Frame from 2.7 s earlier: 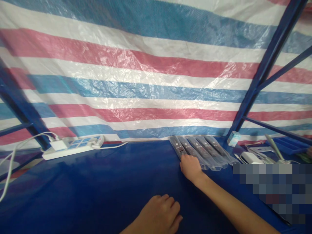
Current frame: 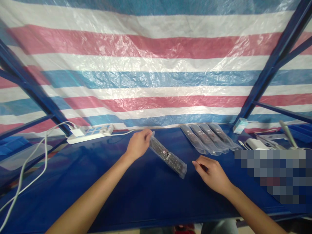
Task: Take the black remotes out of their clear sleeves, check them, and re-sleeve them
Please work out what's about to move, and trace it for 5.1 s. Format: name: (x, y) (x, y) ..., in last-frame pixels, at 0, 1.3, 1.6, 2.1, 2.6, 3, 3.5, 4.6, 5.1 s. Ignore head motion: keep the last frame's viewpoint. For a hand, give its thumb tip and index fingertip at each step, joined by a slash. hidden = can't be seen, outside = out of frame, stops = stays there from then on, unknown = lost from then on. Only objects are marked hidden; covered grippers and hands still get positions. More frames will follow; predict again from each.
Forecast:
black remote: (168, 157) (180, 158) (163, 158) (160, 160) stops
clear plastic sleeve: (167, 155) hidden (151, 164) (147, 166) (148, 169) stops
black remote: (194, 138) (194, 138) (194, 138) (191, 138) (182, 149) (183, 154) (184, 154) (194, 156) (185, 156)
clear plastic sleeve: (194, 139) (194, 139) (194, 139) (191, 138) (182, 149) (185, 157) (186, 156) (187, 130) (152, 139)
right hand: (193, 161)/(201, 172) (188, 171)/(194, 172) (170, 170)/(176, 169) (191, 146)/(196, 145) (187, 166)/(187, 171) (200, 166)/(202, 173) (206, 169)/(208, 177) (188, 168)/(194, 166) (192, 166)/(195, 168)

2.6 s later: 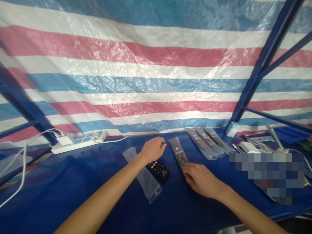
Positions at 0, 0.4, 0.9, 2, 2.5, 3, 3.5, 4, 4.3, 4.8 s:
black remote: (179, 155) (181, 160) (183, 161) (196, 166) (184, 163) (165, 157) (178, 161) stops
clear plastic sleeve: (179, 155) (183, 163) (184, 161) (188, 138) (149, 147) (151, 160) (153, 158) stops
black remote: (200, 143) (200, 143) (200, 143) (200, 143) (200, 143) (200, 143) (197, 144) (195, 159) stops
clear plastic sleeve: (201, 144) (201, 144) (201, 144) (201, 144) (201, 144) (201, 144) (197, 144) (197, 161) stops
left hand: (165, 144)/(164, 143) (168, 142)/(168, 144) (166, 140)/(168, 142) (183, 102)/(183, 107) (126, 122)/(124, 126) (130, 147)/(133, 148) (157, 142)/(158, 143) (180, 143)/(177, 144) (178, 143)/(177, 141) (176, 141)/(177, 143)
right hand: (186, 172)/(185, 178) (198, 173)/(201, 179) (205, 175)/(207, 183) (187, 174)/(192, 172) (190, 173)/(194, 174) (177, 162)/(181, 160) (197, 156)/(196, 159) (207, 178)/(208, 181) (214, 176)/(214, 182) (221, 179)/(221, 185)

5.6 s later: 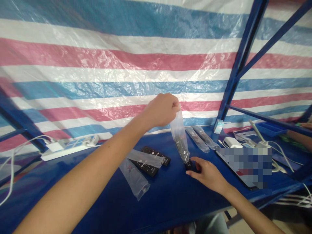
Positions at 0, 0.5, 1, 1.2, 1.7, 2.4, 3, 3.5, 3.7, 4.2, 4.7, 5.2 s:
black remote: (183, 152) (184, 154) (168, 152) stops
clear plastic sleeve: (179, 135) (147, 135) (146, 151) (143, 146) stops
black remote: (197, 139) (197, 139) (197, 139) (194, 136) (186, 148) (188, 149) (194, 148) (198, 147) (193, 150) (181, 146) stops
clear plastic sleeve: (198, 140) (198, 140) (198, 140) (194, 136) (186, 148) (190, 151) (193, 145) (194, 130) (174, 110) (163, 146) (154, 142) (154, 142)
black remote: (205, 138) (205, 138) (205, 138) (205, 138) (205, 138) (205, 138) (205, 138) (205, 138) (205, 138) (205, 138) (203, 135) (197, 149)
clear plastic sleeve: (207, 139) (207, 139) (207, 139) (207, 139) (207, 139) (207, 139) (207, 139) (207, 139) (207, 139) (207, 139) (203, 135) (197, 148)
left hand: (177, 109)/(175, 115) (132, 120)/(130, 123) (132, 142)/(133, 146) (135, 137)/(133, 138) (174, 140)/(173, 141) (173, 135)/(175, 131) (184, 122)/(187, 121) (192, 104)/(193, 107) (164, 80)/(165, 86) (147, 134)/(146, 139) (147, 135)/(147, 137) (182, 137)/(181, 138)
right hand: (187, 170)/(188, 162) (189, 163)/(192, 163) (181, 148)/(185, 146) (198, 145)/(200, 144) (195, 164)/(194, 169) (206, 165)/(207, 169) (202, 169)/(204, 165) (195, 165)/(195, 161) (196, 164)/(198, 163) (188, 154)/(191, 152) (208, 144)/(209, 143) (205, 165)/(203, 169)

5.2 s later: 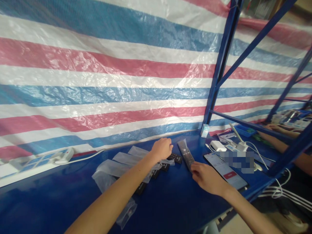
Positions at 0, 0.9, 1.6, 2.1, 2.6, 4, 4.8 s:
black remote: (187, 155) (191, 160) (196, 159) (203, 160) (191, 151) (181, 148) (223, 182)
clear plastic sleeve: (187, 155) (192, 161) (195, 155) (201, 141) (159, 136) (153, 148) (185, 151)
left hand: (172, 145)/(171, 146) (181, 145)/(178, 141) (183, 130)/(186, 129) (198, 114)/(199, 118) (137, 122)/(138, 127) (178, 151)/(179, 152) (186, 167)/(189, 168)
right hand: (195, 173)/(194, 178) (205, 175)/(206, 179) (212, 177)/(212, 180) (202, 177)/(202, 168) (195, 161)/(197, 161) (186, 156)/(190, 157) (228, 195)/(235, 201)

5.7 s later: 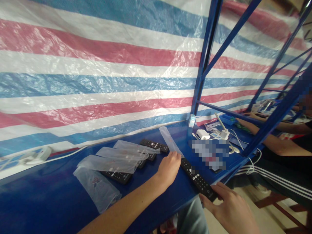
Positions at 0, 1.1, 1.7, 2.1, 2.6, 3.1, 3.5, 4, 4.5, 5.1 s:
black remote: (155, 146) (155, 146) (155, 146) (155, 146) (155, 146) (153, 146) (165, 148) (187, 149) (188, 181) (186, 184)
clear plastic sleeve: (136, 148) (136, 148) (136, 148) (136, 148) (136, 148) (136, 148) (134, 149) (164, 143) (163, 142) (157, 144)
black remote: (197, 179) (179, 155) (176, 155) (173, 141) (179, 130) (181, 132) stops
clear plastic sleeve: (170, 141) (178, 154) (176, 155) (173, 141) (179, 130) (182, 132) stops
left hand: (174, 161)/(179, 161) (186, 181)/(194, 178) (157, 152)/(155, 152) (155, 153)/(154, 153) (156, 154)/(155, 154) (158, 154)/(155, 156) (157, 149)/(157, 152) (161, 158)/(164, 158) (162, 156)/(164, 160) (164, 159)/(167, 161)
right hand: (201, 192)/(206, 194) (195, 168)/(196, 171) (178, 162)/(188, 164) (176, 147)/(182, 147) (181, 134)/(186, 133) (161, 153)/(164, 148) (172, 157)/(177, 156) (192, 158)/(199, 162) (200, 197)/(204, 198) (197, 199)/(200, 197)

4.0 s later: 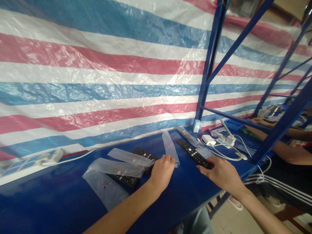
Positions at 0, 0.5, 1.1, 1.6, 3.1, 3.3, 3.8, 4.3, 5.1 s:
black remote: (194, 154) (197, 187) (195, 190) (196, 188) (177, 152) (178, 152) (178, 152) (178, 152) (180, 154)
clear plastic sleeve: (170, 148) (169, 147) (163, 149) (164, 149) (163, 148) (164, 148) (166, 149) (167, 152) (169, 156)
left hand: (168, 162)/(171, 163) (169, 161)/(171, 165) (171, 164)/(174, 166) (173, 167)/(177, 168) (166, 167)/(168, 167) (165, 168)/(167, 168) (163, 168)/(166, 168) (162, 169)/(165, 169) (166, 169)/(167, 170)
right hand: (199, 164)/(206, 168) (208, 205)/(213, 206) (206, 207)/(208, 205) (205, 202)/(207, 200) (174, 165)/(179, 159) (172, 161)/(173, 163) (172, 164)/(173, 168) (175, 165)/(176, 171) (183, 159)/(190, 158)

